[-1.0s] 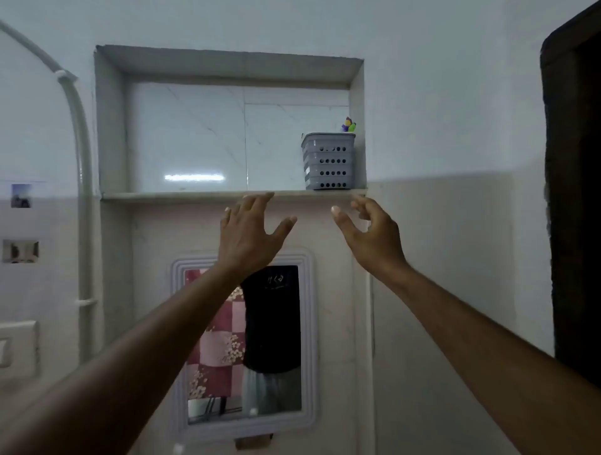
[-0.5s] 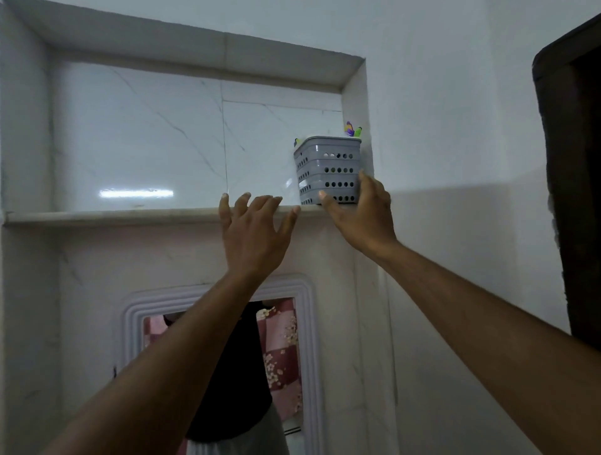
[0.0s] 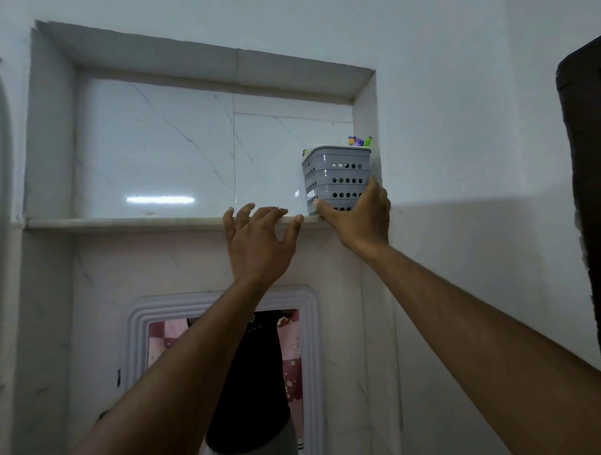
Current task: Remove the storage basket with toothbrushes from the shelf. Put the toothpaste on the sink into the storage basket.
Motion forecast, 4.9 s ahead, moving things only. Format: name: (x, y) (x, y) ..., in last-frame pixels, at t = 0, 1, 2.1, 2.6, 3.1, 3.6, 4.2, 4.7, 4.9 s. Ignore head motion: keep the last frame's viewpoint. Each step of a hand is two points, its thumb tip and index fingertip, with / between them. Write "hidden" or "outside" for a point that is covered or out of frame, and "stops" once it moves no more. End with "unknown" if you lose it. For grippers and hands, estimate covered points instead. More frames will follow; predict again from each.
gray perforated toothbrush basket: (337, 180) outside outside outside outside outside outside outside outside
left hand: (298, 215)/(283, 213) outside/(261, 448) outside outside outside outside outside outside outside
right hand: (313, 201)/(363, 178) outside/(394, 433) outside outside outside outside outside outside outside

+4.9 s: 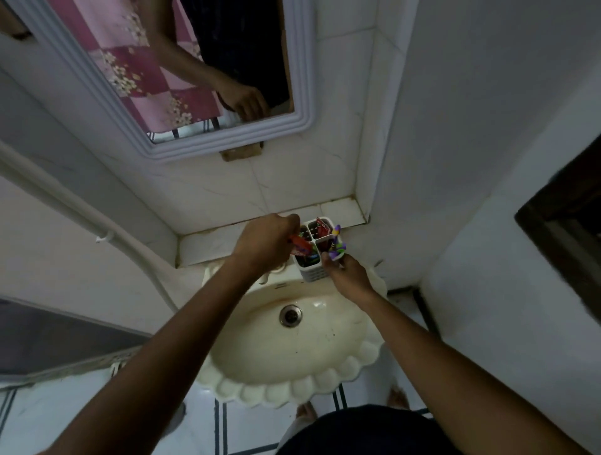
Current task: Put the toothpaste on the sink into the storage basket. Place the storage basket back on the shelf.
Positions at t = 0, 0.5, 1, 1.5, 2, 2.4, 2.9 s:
gray perforated toothbrush basket: (316, 250) (320, 249) (319, 251) (346, 107) hidden hidden hidden
dark red Colgate toothpaste tube: (322, 228) (325, 230) (330, 190) outside hidden hidden hidden
orange-red toothpaste tube: (300, 245) (307, 255) (306, 230) (330, 28) hidden hidden hidden
left hand: (292, 237)/(292, 229) (295, 233)/(297, 229) (264, 223)/(251, 209) (231, 84)/(201, 51) unknown
right hand: (322, 252)/(325, 257) (302, 278)/(337, 245) (295, 256)/(340, 228) (313, 92)/(395, 56) unknown

